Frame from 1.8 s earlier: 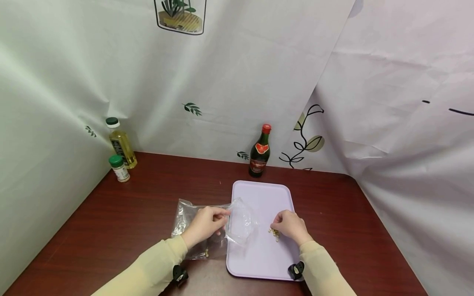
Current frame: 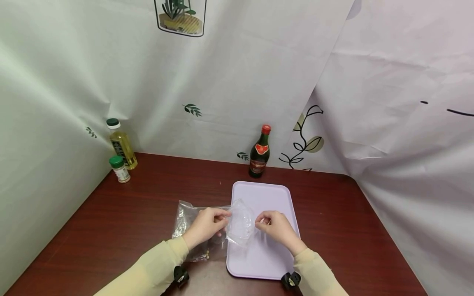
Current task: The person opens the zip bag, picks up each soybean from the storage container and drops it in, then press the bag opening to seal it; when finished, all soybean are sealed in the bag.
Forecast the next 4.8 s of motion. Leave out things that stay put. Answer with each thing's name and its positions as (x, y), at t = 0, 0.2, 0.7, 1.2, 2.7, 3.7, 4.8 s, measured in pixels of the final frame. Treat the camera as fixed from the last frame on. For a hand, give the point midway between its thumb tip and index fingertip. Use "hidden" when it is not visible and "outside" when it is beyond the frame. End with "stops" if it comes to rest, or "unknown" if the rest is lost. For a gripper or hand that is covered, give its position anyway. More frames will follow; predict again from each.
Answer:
yellow soybean: hidden hidden hidden hidden (274, 230) (269, 229) (257, 227)
right hand: (254, 227) (254, 227) (263, 227) (276, 228) (275, 235) (268, 231) (255, 230)

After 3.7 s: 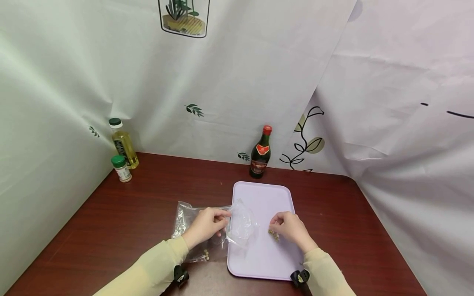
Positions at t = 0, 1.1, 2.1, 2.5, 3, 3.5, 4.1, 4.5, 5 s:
yellow soybean: (270, 229) (258, 226) hidden hidden hidden hidden hidden hidden hidden
yellow soybean: hidden hidden hidden hidden hidden (278, 232) (276, 232) (272, 231) (264, 228)
right hand: (269, 231) (256, 230) (267, 229) (274, 233) (279, 237) (279, 237) (274, 235) (271, 232) (264, 231)

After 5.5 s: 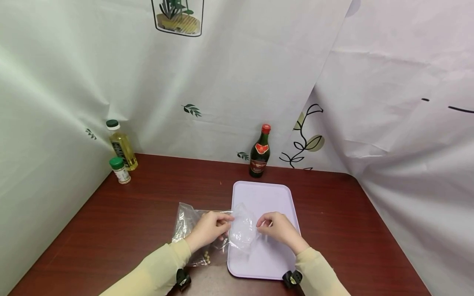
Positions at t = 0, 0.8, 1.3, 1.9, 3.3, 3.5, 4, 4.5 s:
yellow soybean: hidden hidden hidden hidden (274, 229) (274, 229) (270, 228) (260, 229)
right hand: (256, 232) (259, 231) (266, 230) (275, 232) (274, 233) (274, 233) (269, 232) (259, 233)

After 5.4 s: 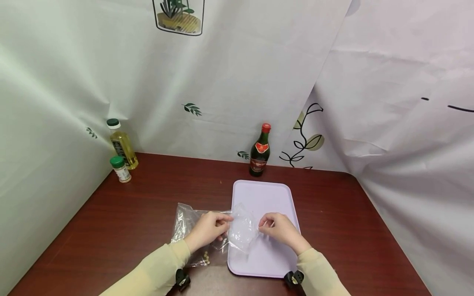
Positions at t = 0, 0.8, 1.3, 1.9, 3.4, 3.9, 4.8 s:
yellow soybean: hidden hidden hidden (273, 231) (257, 227) hidden hidden
right hand: (258, 231) (271, 232) (273, 235) (274, 236) (256, 230) (257, 230) (271, 228)

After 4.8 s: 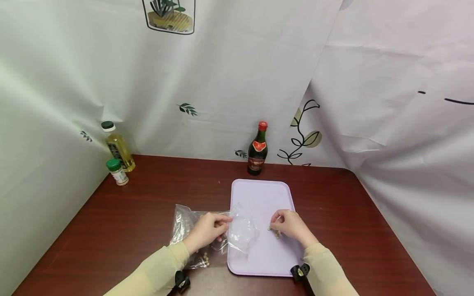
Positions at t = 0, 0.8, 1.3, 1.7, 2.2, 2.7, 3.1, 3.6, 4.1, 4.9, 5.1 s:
yellow soybean: hidden (272, 229) (271, 229) (269, 227) (263, 226) (256, 229) hidden hidden hidden hidden hidden
right hand: (270, 227) (272, 233) (270, 232) (268, 229) (263, 229) (255, 232) (255, 232) (261, 229) (269, 228) (270, 232) (270, 232)

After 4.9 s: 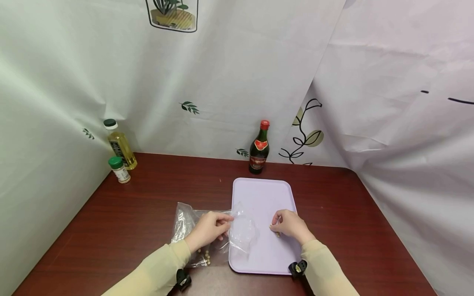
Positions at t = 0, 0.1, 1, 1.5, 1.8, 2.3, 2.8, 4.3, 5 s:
yellow soybean: (271, 228) (271, 228) (271, 225) (266, 226) (260, 225) hidden hidden hidden hidden
right hand: (271, 230) (271, 231) (271, 228) (266, 229) (260, 229) (260, 229) (264, 228) (270, 231) (274, 231)

